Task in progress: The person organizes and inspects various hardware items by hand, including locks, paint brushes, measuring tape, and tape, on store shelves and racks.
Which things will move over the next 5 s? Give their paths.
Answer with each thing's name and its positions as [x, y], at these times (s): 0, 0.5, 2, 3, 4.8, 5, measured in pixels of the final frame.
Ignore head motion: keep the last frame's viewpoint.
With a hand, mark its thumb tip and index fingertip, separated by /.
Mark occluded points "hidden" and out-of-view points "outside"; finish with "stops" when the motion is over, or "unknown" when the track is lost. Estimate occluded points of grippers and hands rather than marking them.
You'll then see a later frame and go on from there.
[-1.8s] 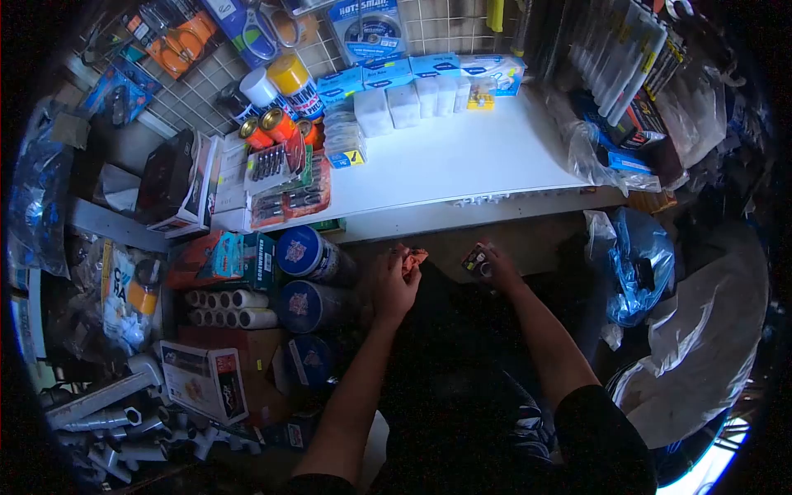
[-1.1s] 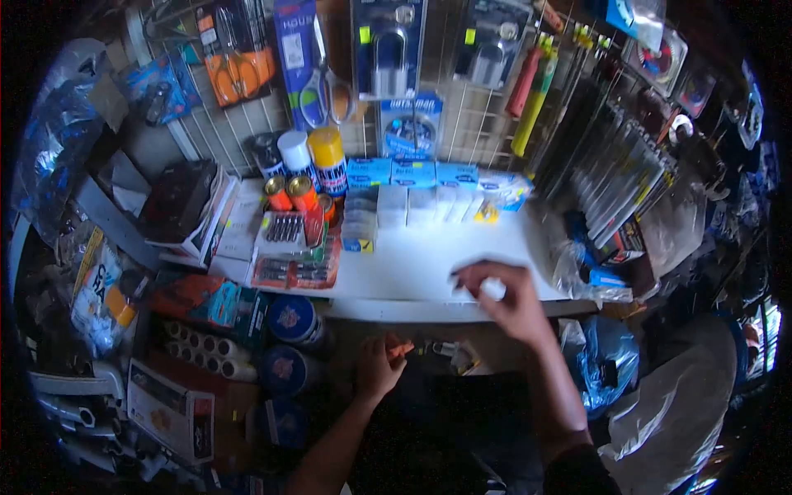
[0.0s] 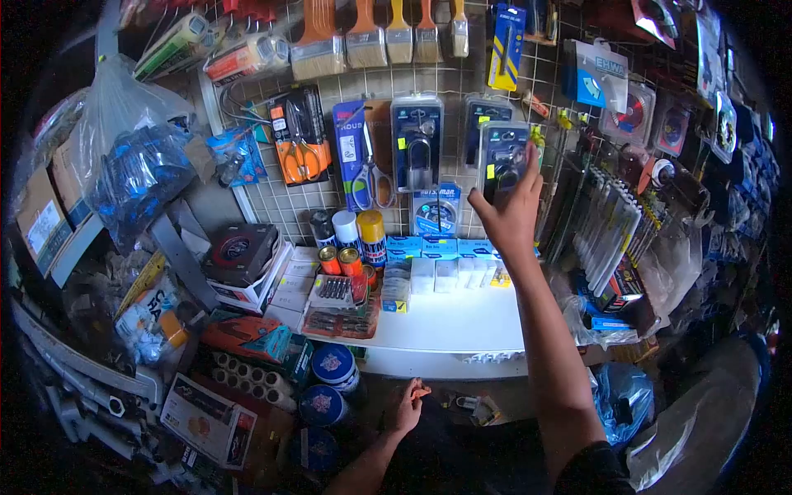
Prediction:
orange cloth: [421, 392] [419, 399] hidden hidden hidden [499, 410]
padlock in blister pack: [505, 162] [575, 235] [511, 414] [521, 399] [472, 393] [462, 389]
left hand: [421, 397]/[418, 384] [417, 401]/[420, 398] [520, 377]/[527, 362] [511, 433]/[522, 410] [464, 399]/[465, 394] [454, 385]/[464, 385]
right hand: [478, 194]/[538, 150] [586, 259]/[557, 201] [531, 400]/[499, 396] [533, 399]/[509, 391] [500, 409]/[499, 413] [491, 421]/[491, 418]

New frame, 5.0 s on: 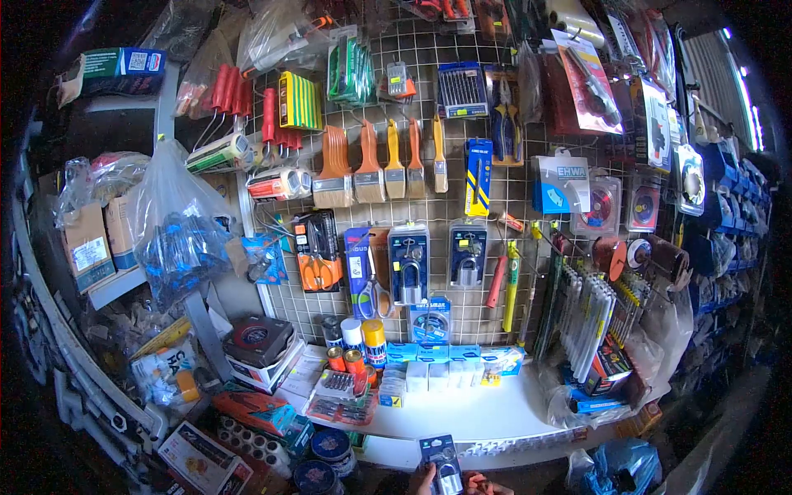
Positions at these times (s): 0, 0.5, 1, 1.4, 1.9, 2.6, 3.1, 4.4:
padlock in blister pack: [442, 465] [460, 470] [446, 451] [484, 459] [453, 452] [486, 458] [491, 481] [471, 486]
left hand: [435, 462]/[445, 464] [440, 460]/[452, 461] [445, 460]/[457, 459] [453, 463]/[466, 461] [422, 453]/[452, 446] [443, 464]/[477, 457] [460, 483]/[482, 487] [456, 480]/[458, 480]
right hand: [469, 494]/[469, 491] outside/[463, 483] outside [468, 491]/[467, 467] outside/[432, 488] [480, 475]/[485, 448] [491, 489]/[510, 469] outside

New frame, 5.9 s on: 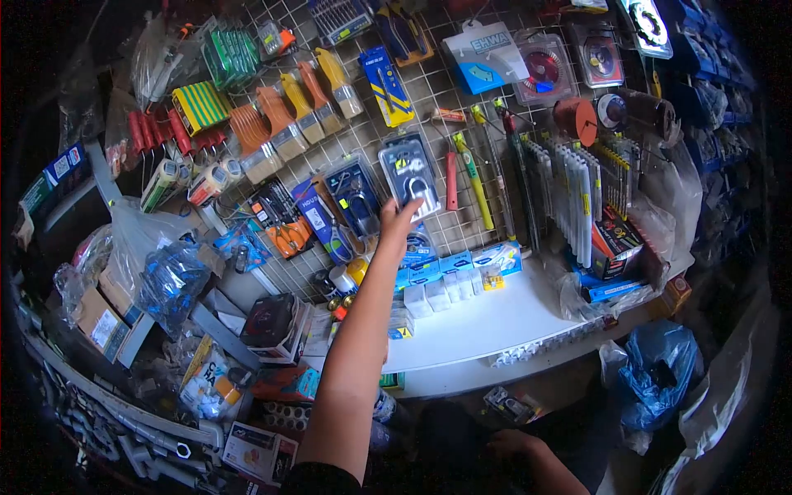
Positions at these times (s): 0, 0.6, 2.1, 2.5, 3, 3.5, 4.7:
orange cloth: hidden hidden [437, 435] [449, 413] [443, 410] [452, 403] [464, 398]
padlock in blister pack: [410, 177] [409, 202] [461, 391] [436, 399] [442, 406] [451, 410] [427, 401]
left hand: [419, 199]/[414, 193] [405, 225]/[411, 200] [435, 392]/[480, 380] [426, 404]/[464, 380] [411, 406]/[452, 384] [434, 409]/[456, 388] [403, 404]/[438, 388]
right hand: [490, 452]/[493, 447] [491, 443]/[492, 439] [443, 444]/[438, 413] [458, 438]/[449, 410] [456, 426]/[448, 398] [460, 418]/[454, 397] [464, 413]/[453, 397]

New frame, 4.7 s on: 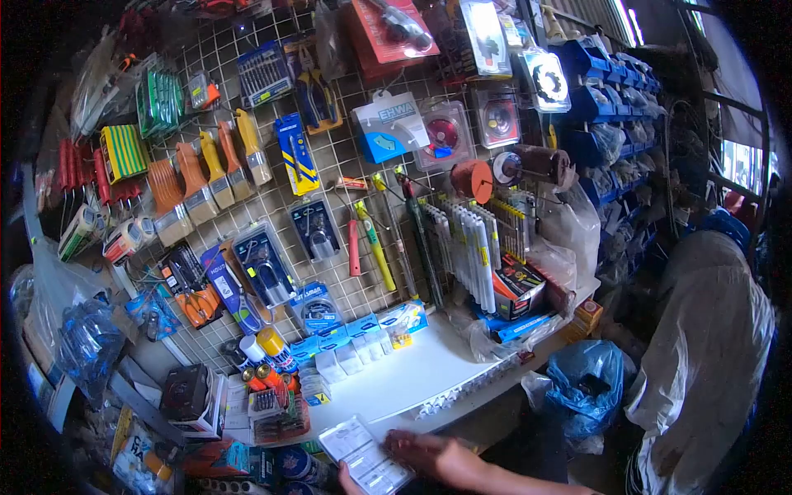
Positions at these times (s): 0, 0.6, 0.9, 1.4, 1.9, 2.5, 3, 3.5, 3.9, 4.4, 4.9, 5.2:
orange cloth: [400, 448] [409, 446] [430, 461] [431, 453] [432, 446] [448, 426] [418, 488] [394, 479] [395, 479] [407, 478] [416, 480] [421, 479]
padlock in blister pack: [364, 457] [385, 471] [395, 471] [408, 450] [456, 442] [446, 466] [457, 455] [455, 450] [438, 450] stops
left hand: [341, 464]/[371, 443] [364, 477]/[383, 444] [376, 470]/[402, 450] [423, 463]/[400, 442] [446, 470]/[444, 444] [457, 436]/[449, 418] [418, 490]/[429, 478] [379, 487]/[384, 476] [380, 486]/[384, 476] [409, 463]/[410, 452] [321, 250]/[310, 243] [327, 237]/[315, 237]
right hand: [404, 461]/[389, 448] [415, 464]/[407, 441] [424, 482]/[419, 439] [415, 467]/[422, 433] [492, 416]/[454, 420] [466, 429]/[427, 439] [470, 429]/[450, 435] [463, 432]/[457, 434] [452, 444]/[449, 440] [411, 469]/[404, 468] [423, 487]/[417, 486] [426, 485]/[421, 486]

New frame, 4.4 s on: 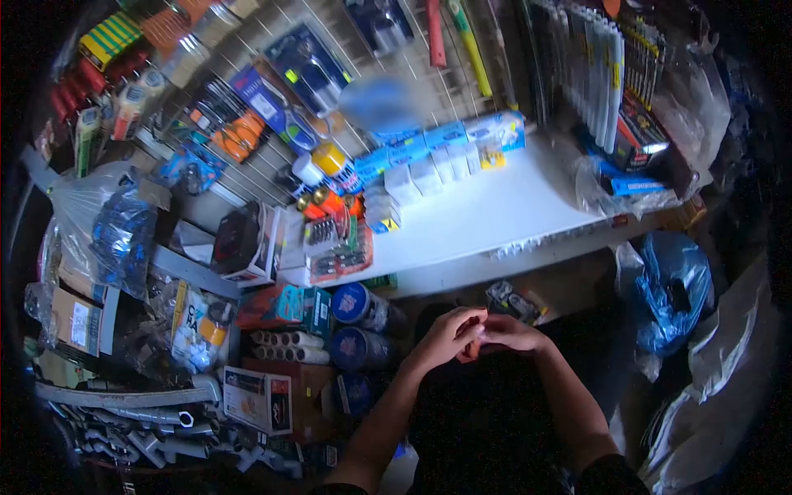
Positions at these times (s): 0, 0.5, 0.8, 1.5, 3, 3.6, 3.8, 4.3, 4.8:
orange cloth: [471, 345] [479, 344] [484, 342] [474, 345] [469, 344] [452, 371] [448, 345] [463, 350] [472, 310]
padlock in blister pack: [379, 22] [381, 19] [376, 23] [382, 54] [469, 314] [465, 328] [499, 352] [441, 330] [481, 348]
left hand: [479, 327]/[483, 312] [387, 34]/[372, 30] [395, 21]/[379, 24] [375, 57]/[376, 45] [420, 324]/[480, 303] [423, 331]/[468, 311] [482, 359]/[503, 337] [412, 324]/[454, 306] [485, 367]/[493, 342]
right hand: [479, 335]/[471, 328] [484, 355]/[478, 351] [487, 352]/[481, 351] [482, 351]/[479, 347] [467, 385]/[449, 365] [447, 413]/[416, 399] [457, 356]/[432, 335] [474, 390]/[451, 376] [475, 323]/[464, 299]

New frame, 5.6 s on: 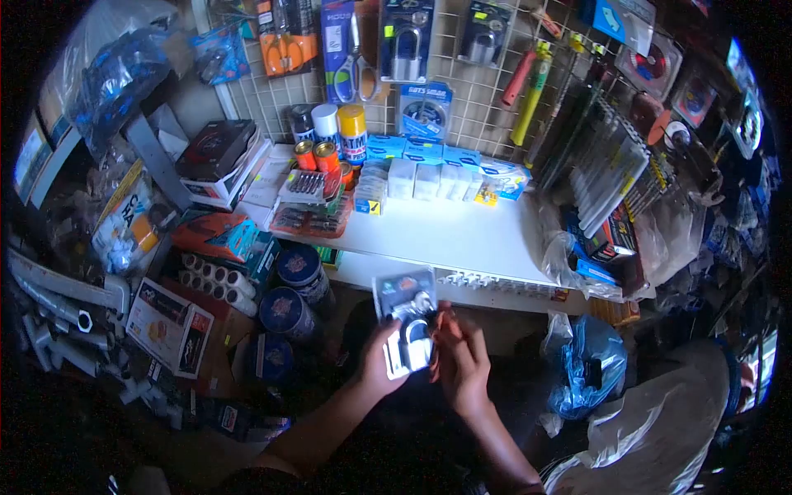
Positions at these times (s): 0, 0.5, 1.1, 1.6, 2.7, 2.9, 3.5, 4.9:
orange cloth: [441, 332] [471, 344] [485, 356] [494, 363] [407, 343] [404, 340] [407, 338] [444, 334]
padlock in blister pack: [407, 322] [431, 348] [438, 324] [474, 331] [463, 332] [470, 315] [439, 323] hidden
left hand: [396, 319]/[428, 306] [416, 340]/[448, 338] [442, 330]/[423, 295] [482, 384]/[504, 368] [390, 348]/[397, 341] [387, 343]/[390, 337] [389, 339]/[391, 334] [481, 45]/[459, 31]
right hand: [451, 336]/[447, 317] [471, 327]/[484, 324] [448, 352]/[457, 313] [500, 333]/[469, 315] [473, 326]/[464, 318] [456, 321]/[478, 301] [434, 350]/[445, 323] [439, 338]/[438, 324]

